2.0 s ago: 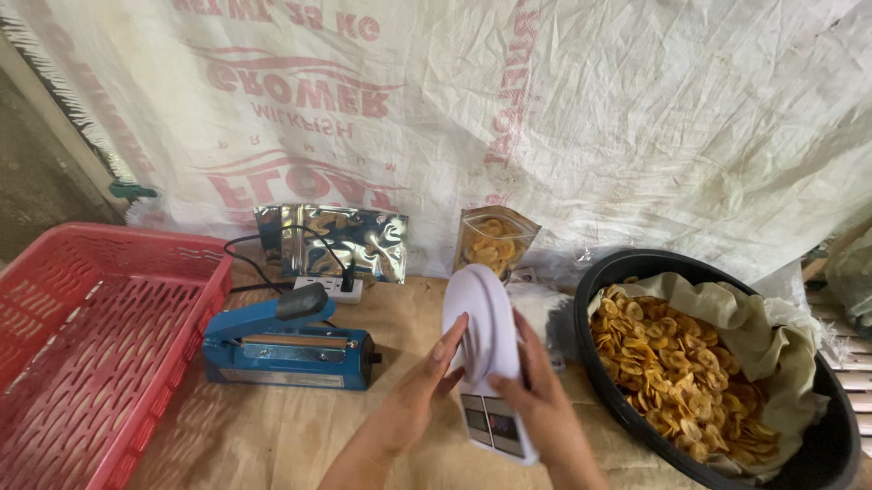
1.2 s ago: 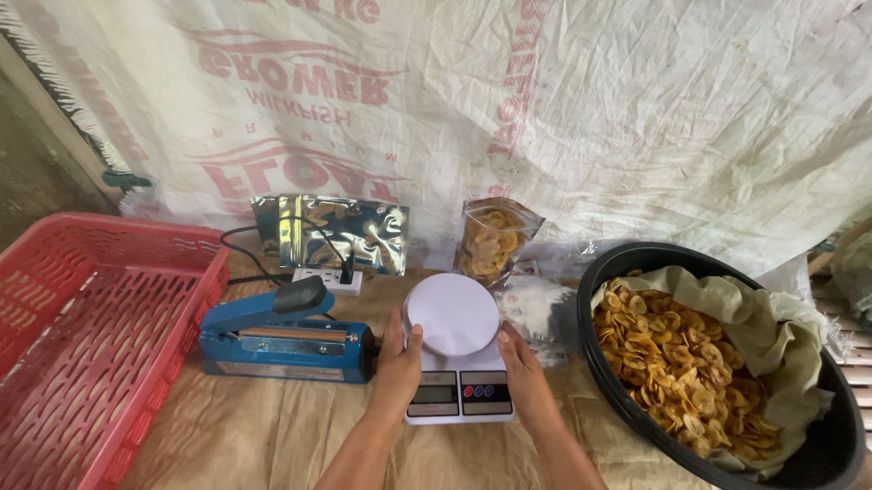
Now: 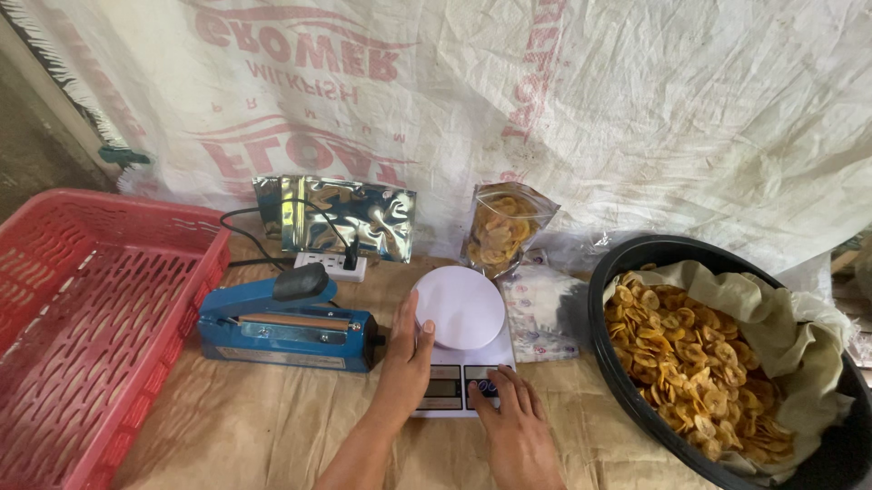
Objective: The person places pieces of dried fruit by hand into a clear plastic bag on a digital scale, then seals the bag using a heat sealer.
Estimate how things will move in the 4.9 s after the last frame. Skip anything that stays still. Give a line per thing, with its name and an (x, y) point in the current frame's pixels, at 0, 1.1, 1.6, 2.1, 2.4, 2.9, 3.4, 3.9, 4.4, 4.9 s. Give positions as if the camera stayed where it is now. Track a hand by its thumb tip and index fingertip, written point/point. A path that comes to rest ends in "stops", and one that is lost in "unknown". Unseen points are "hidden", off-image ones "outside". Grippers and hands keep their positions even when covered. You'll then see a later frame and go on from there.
clear zip pouch of banana chips: (503, 229) (500, 234) (513, 228) (477, 277) (477, 280) (477, 280) (477, 277) stops
left hand: (428, 325)/(415, 294) (405, 315)/(407, 288) (404, 314)/(406, 288) (397, 314)/(405, 285) (405, 317)/(411, 284) (412, 319)/(418, 283) (423, 319)/(413, 280) (473, 296)/(433, 217) (459, 307)/(436, 230) (453, 307)/(437, 241)
right hand: (495, 420)/(477, 387) (551, 221)/(554, 213) (557, 203)/(552, 199) (541, 242)/(534, 240) (539, 253)/(534, 252) (538, 256)/(530, 245) (563, 245)/(551, 228) (541, 226)/(529, 216) (626, 238)/(614, 222) (668, 335)/(654, 326)

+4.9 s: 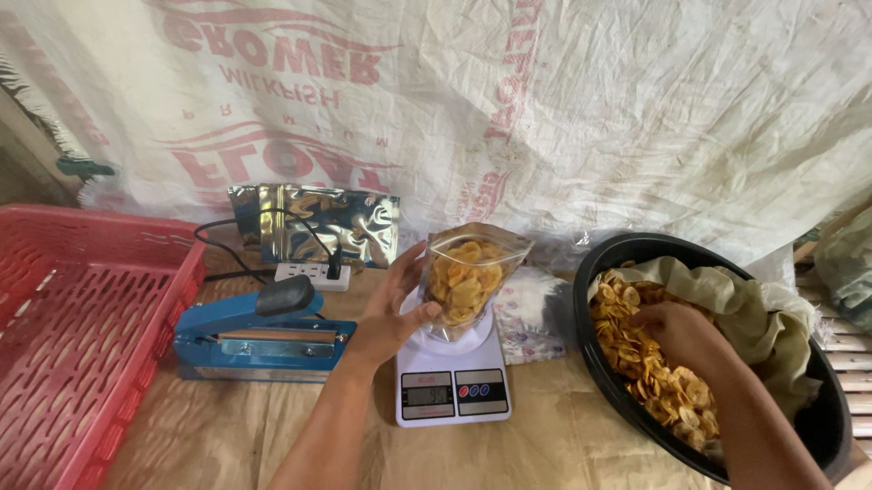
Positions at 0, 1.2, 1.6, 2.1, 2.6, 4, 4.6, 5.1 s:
yellow banana chip: hidden (507, 237) (480, 226) hidden hidden hidden hidden hidden
left hand: (440, 313)/(422, 246) (441, 307)/(420, 247) (443, 309)/(423, 248) (424, 293)/(420, 252) (411, 291)/(418, 250) stops
right hand: (647, 332)/(633, 324) (494, 217)/(478, 204) (473, 217)/(458, 213) (586, 212)/(575, 202) (640, 390)/(643, 353) (664, 342)/(655, 332) (531, 220)/(517, 203) (632, 253)/(628, 241)

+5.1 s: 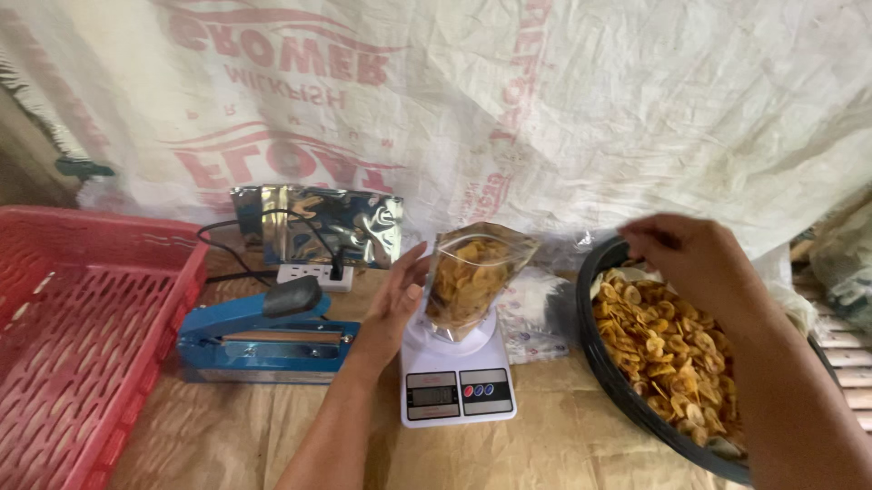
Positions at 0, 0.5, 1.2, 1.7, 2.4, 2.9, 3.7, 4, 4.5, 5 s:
left hand: (416, 288)/(421, 250) (416, 288)/(422, 246) (418, 288)/(422, 250) (409, 281)/(422, 248) (425, 292)/(431, 250) (460, 302)/(442, 263) (465, 307)/(457, 273) (469, 310)/(457, 276) (468, 318)/(447, 257) (467, 313)/(446, 249)
right hand: (634, 250)/(629, 238) (652, 346)/(648, 338) (506, 215)/(500, 202) (648, 325)/(648, 314) (641, 349)/(652, 329) (504, 258)/(496, 251) (512, 266)/(507, 249) (515, 269)/(510, 251) (524, 279)/(523, 251) (515, 281)/(511, 262)

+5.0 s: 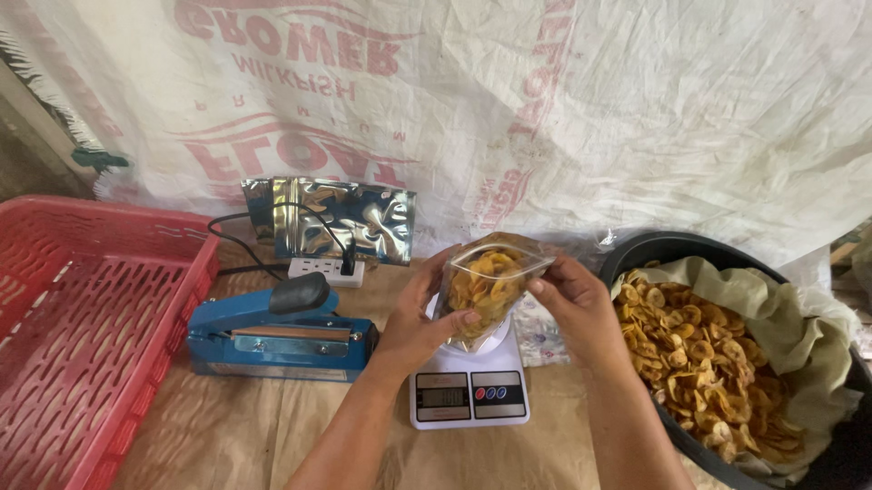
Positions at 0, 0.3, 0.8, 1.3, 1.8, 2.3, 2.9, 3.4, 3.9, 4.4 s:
clear zip pouch of banana chips: (486, 289) (480, 294) (482, 321) (480, 313) (480, 314) (484, 309) (500, 335) (499, 356) (511, 374) (502, 368)
left hand: (478, 320)/(458, 251) (486, 291)/(468, 240) (491, 300)/(487, 265) (489, 300)/(488, 254) (487, 303)/(487, 255) (501, 292)/(496, 260) (500, 316)/(495, 285) (502, 321)/(501, 304) (505, 329)/(496, 295) (514, 314)/(505, 276)
right hand: (530, 286)/(526, 264) (517, 281)/(512, 264) (525, 287)/(518, 271) (513, 308)/(505, 264) (501, 319)/(480, 282) (525, 288)/(523, 271) (535, 300)/(531, 289) (529, 309)/(528, 298) (528, 315)/(520, 307) (530, 313)/(520, 302)

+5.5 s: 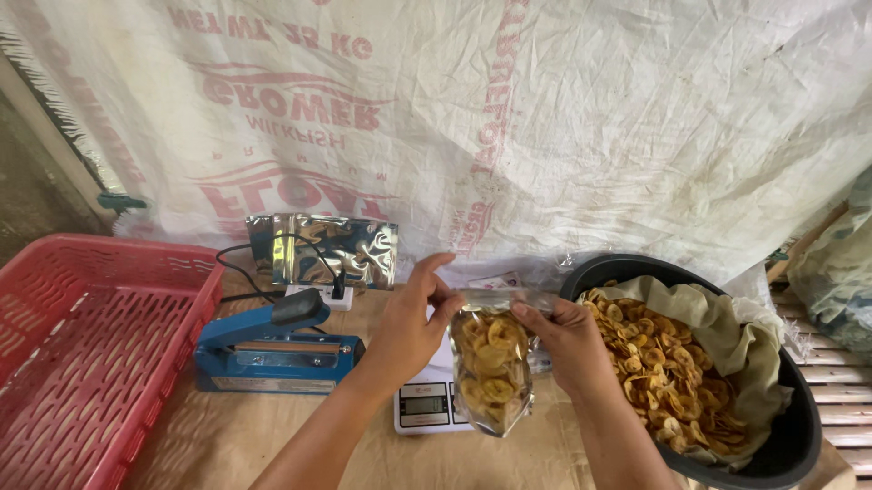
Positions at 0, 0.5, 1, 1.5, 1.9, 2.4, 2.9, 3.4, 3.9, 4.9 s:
clear zip pouch of banana chips: (493, 359) (471, 331) (464, 350) (483, 331) (477, 335) (467, 340) (461, 347) (436, 333) (449, 342) (452, 338)
left hand: (461, 302)/(449, 259) (464, 287)/(463, 286) (458, 284)/(462, 280) (473, 291)/(473, 283) (474, 294)/(475, 282) (465, 291)/(461, 289) (455, 293)/(456, 292) (434, 280)/(432, 286) (427, 278)/(441, 281) (442, 293)/(444, 287)
right hand: (519, 308)/(514, 307) (486, 293)/(485, 287) (505, 296)/(497, 288) (505, 279)/(501, 278) (495, 288)/(490, 283) (496, 292)/(488, 286) (497, 298)/(489, 288) (466, 290)/(464, 284) (489, 300)/(484, 295) (490, 303)/(483, 296)

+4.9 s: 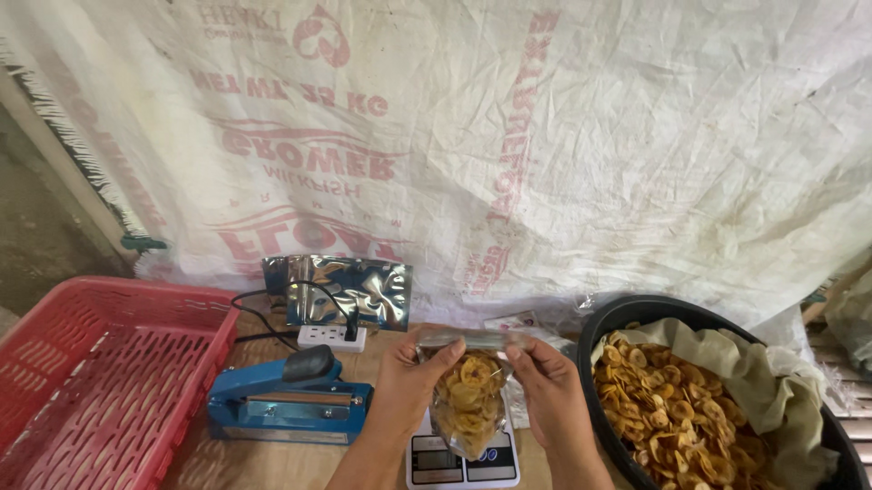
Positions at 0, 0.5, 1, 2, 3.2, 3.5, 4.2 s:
clear zip pouch of banana chips: (470, 392) (483, 393) (471, 398) (464, 366) (465, 377) (474, 391) (479, 395)
left hand: (459, 346)/(461, 338) (462, 341)/(471, 339) (432, 342)/(446, 340) (466, 396)/(452, 357) (463, 400)/(460, 363) (463, 388)/(454, 353) (447, 333)/(467, 345)
right hand: (509, 352)/(502, 344) (500, 349)/(496, 346) (503, 348)/(491, 347) (507, 355)/(496, 346) (524, 345)/(512, 339) (504, 340)/(492, 340) (519, 327)/(504, 331)

